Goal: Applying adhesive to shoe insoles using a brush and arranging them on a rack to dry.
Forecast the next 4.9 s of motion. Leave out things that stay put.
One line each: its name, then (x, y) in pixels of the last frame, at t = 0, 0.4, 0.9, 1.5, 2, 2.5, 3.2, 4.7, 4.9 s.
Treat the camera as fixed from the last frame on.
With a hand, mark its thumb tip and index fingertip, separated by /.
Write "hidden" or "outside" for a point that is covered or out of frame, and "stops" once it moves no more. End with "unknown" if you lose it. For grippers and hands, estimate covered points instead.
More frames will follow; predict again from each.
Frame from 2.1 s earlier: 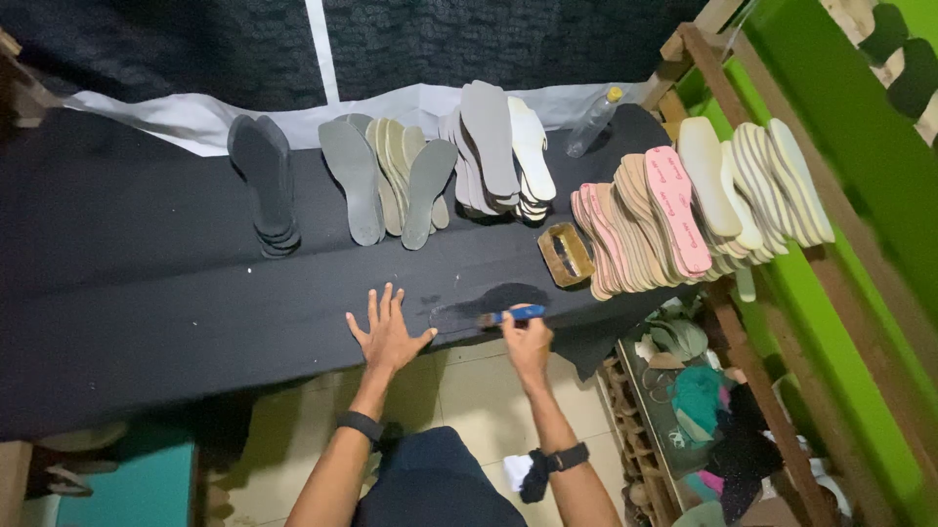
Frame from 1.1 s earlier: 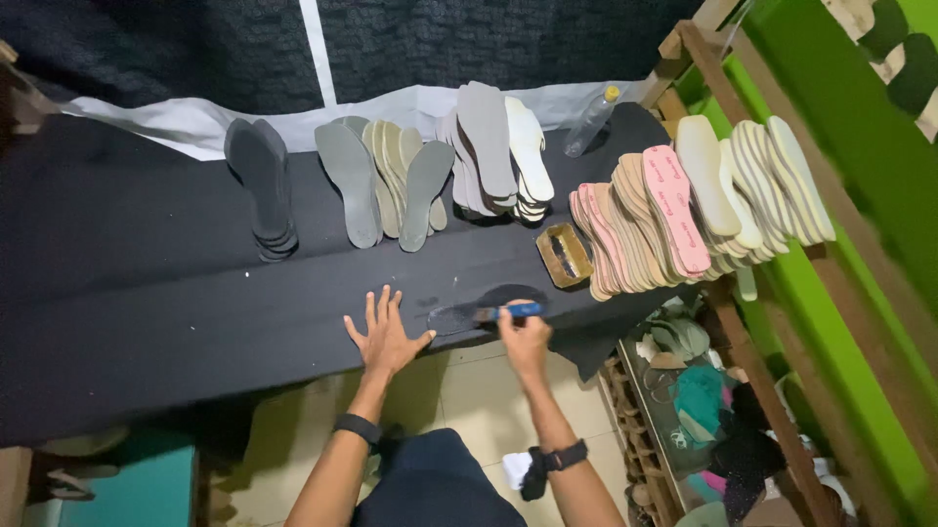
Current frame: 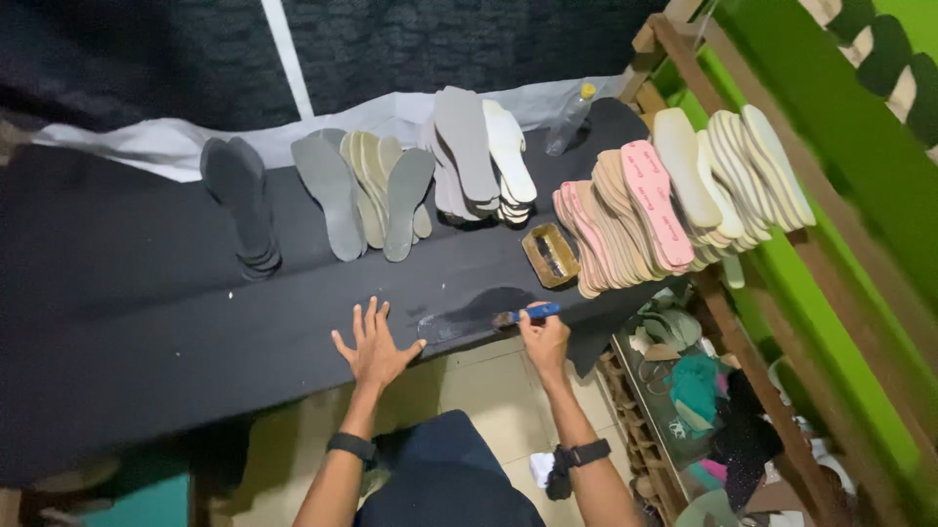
blue-handled glue brush: (528, 315) (597, 281) (577, 248) (572, 232) (460, 295) (422, 321) (401, 321) (385, 313) (402, 301)
black insole: (476, 316) (479, 316) (476, 313) (476, 313) (470, 325) (472, 335) (464, 335) stops
left hand: (424, 346)/(383, 305) (428, 343)/(387, 301) (433, 342)/(392, 299) (424, 326)/(389, 300) (475, 378)/(464, 353) (487, 376)/(469, 368) (491, 375)/(468, 367) (485, 377)/(459, 363) (484, 381)/(454, 354)
right hand: (524, 312)/(531, 308) (590, 278)/(598, 278) (572, 248)/(576, 243) (568, 233)/(571, 224) (455, 302)/(455, 291) (421, 332)/(428, 316) (402, 334)/(406, 316) (380, 322)/(390, 309) (395, 314)/(408, 302)

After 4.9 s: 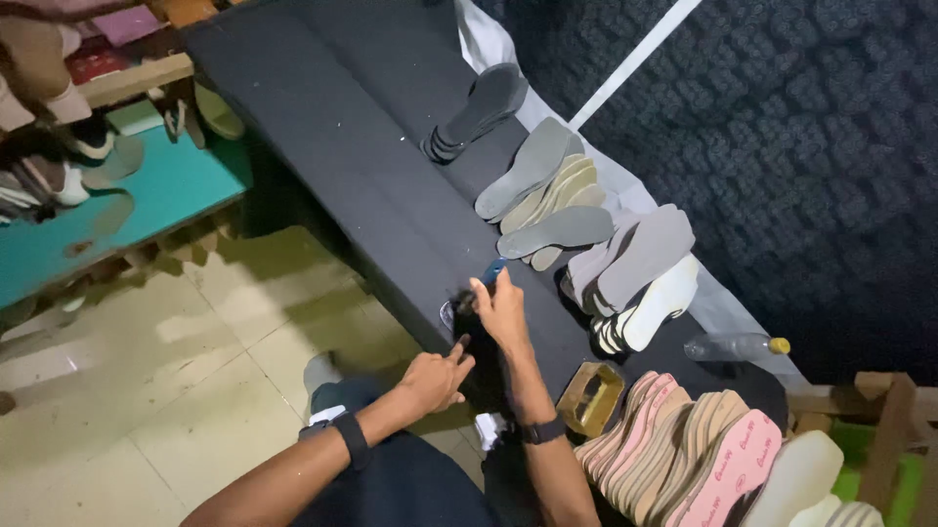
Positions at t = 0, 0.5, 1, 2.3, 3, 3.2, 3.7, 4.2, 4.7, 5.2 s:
blue-handled glue brush: (487, 280) (484, 280) (473, 273) (473, 315) (471, 336) (511, 375) (459, 308) (441, 288) (511, 361) (499, 334)
black insole: (484, 351) (484, 352) (484, 354) (466, 348) (453, 335) stops
left hand: (459, 402)/(465, 358) (463, 404)/(466, 362) (463, 401)/(464, 362) (400, 327)/(415, 314) (382, 297)/(401, 293) stops
right hand: (472, 280)/(489, 285) (475, 273)/(484, 275) (464, 274)/(479, 276) (473, 305)/(476, 319) (471, 327)/(470, 340) (510, 359)/(506, 373) (460, 298)/(460, 309) (447, 282)/(445, 294) (515, 350)/(511, 363) (501, 324)/(498, 335)

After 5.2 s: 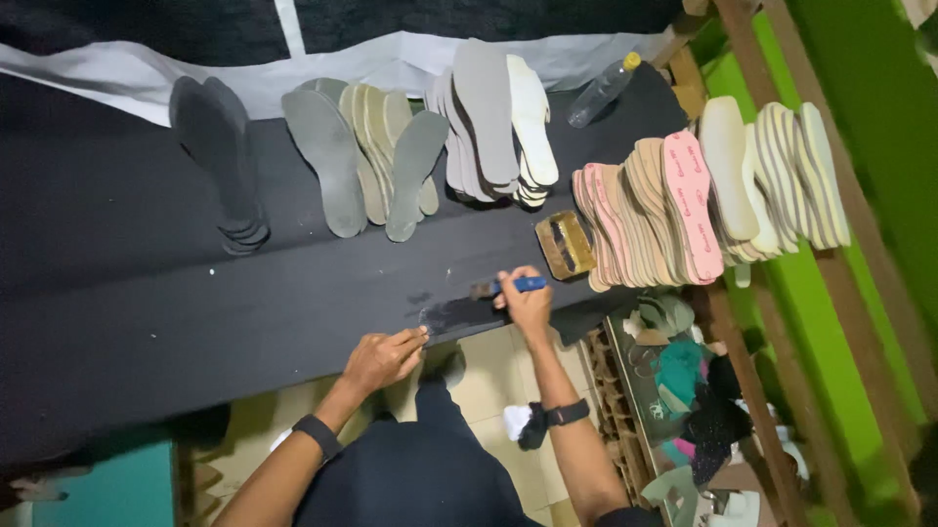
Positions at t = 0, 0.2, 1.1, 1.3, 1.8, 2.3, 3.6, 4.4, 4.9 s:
blue-handled glue brush: (509, 287) (550, 283) (519, 288) (555, 292) (562, 236) (564, 231) (559, 239) stops
black insole: (478, 309) (481, 306) (489, 305) (490, 301) (504, 288) (493, 289) (637, 478) (913, 503) outside
left hand: (418, 354)/(424, 337) (418, 351)/(423, 336) (429, 342)/(429, 332) (429, 332)/(425, 326) (477, 321)/(467, 272) (460, 323)/(449, 285) (602, 462)/(623, 452) (871, 494)/(888, 479) (925, 435)/(922, 424)
right hand: (501, 274)/(506, 282) (543, 268)/(548, 279) (531, 268)/(535, 278) (568, 268)/(578, 277) (592, 225)/(605, 224) (610, 242)/(638, 228) (661, 497)/(669, 476) outside/(870, 525) (913, 482)/outside

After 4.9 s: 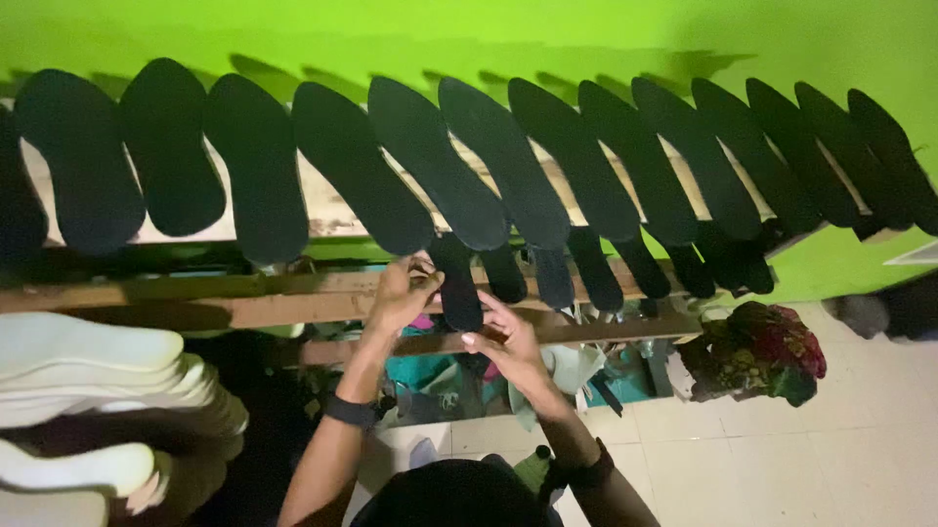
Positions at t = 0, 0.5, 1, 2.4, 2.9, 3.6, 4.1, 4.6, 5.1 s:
black insole: (456, 281) (460, 289) (464, 286) (434, 235) stops
left hand: (439, 276)/(431, 270) (445, 269)/(432, 255) (443, 271)/(435, 257) (448, 453)/(437, 424) outside outside outside outside outside
right hand: (467, 338)/(477, 293) (465, 327)/(475, 287) (470, 322)/(482, 282) (559, 387)/(560, 385) (466, 486)/(465, 482) outside outside outside outside

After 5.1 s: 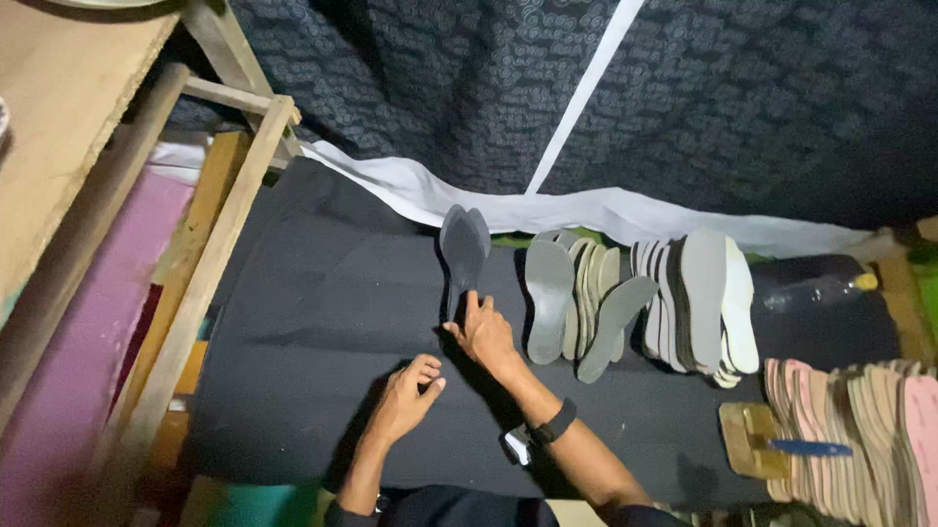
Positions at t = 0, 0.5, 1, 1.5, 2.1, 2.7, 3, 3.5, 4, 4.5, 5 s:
blue-handled glue brush: (796, 445) (796, 445) (796, 445) (796, 445) (796, 445) (796, 445) (824, 455) (837, 462) (855, 469) (861, 513) (761, 493)
black insole: (465, 263) (460, 284) (502, 406) outside outside (685, 482) (681, 490) (682, 495) (685, 493) (692, 492) (685, 488)
left hand: (443, 381)/(436, 366) (416, 369)/(416, 351) (501, 454)/(497, 401) outside outside (674, 509)/(663, 456) (665, 508)/(660, 466) (679, 522)/(664, 478) outside/(667, 485) stops
right hand: (447, 326)/(473, 296) (434, 346)/(475, 321) (506, 494)/(537, 445) outside outside (831, 487)/(849, 481) (825, 457)/(829, 459) (848, 472)/(850, 466) (872, 479)/(876, 474) (866, 513)/(874, 515) (776, 502)/(773, 492)

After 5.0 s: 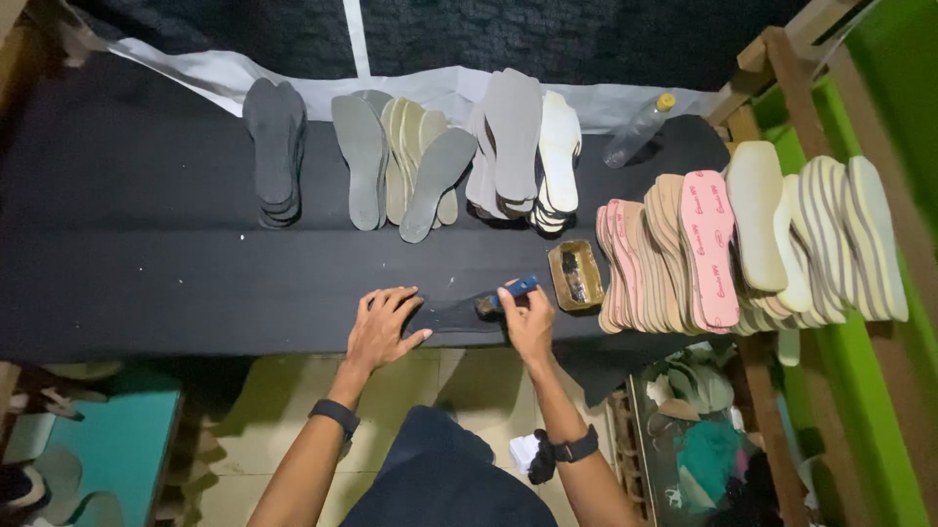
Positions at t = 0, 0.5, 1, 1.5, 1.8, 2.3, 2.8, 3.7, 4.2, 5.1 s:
blue-handled glue brush: (507, 294) (513, 287) (489, 293) (550, 284) (506, 291) (565, 298) (565, 303) (554, 303) (537, 299) (549, 308)
right hand: (503, 291)/(508, 286) (507, 285)/(515, 290) (486, 287)/(491, 287) (544, 280)/(554, 286) (503, 288)/(510, 289) (560, 293)/(568, 300) (560, 296)/(567, 302) (549, 296)/(561, 301) (530, 296)/(540, 295) (541, 303)/(553, 308)

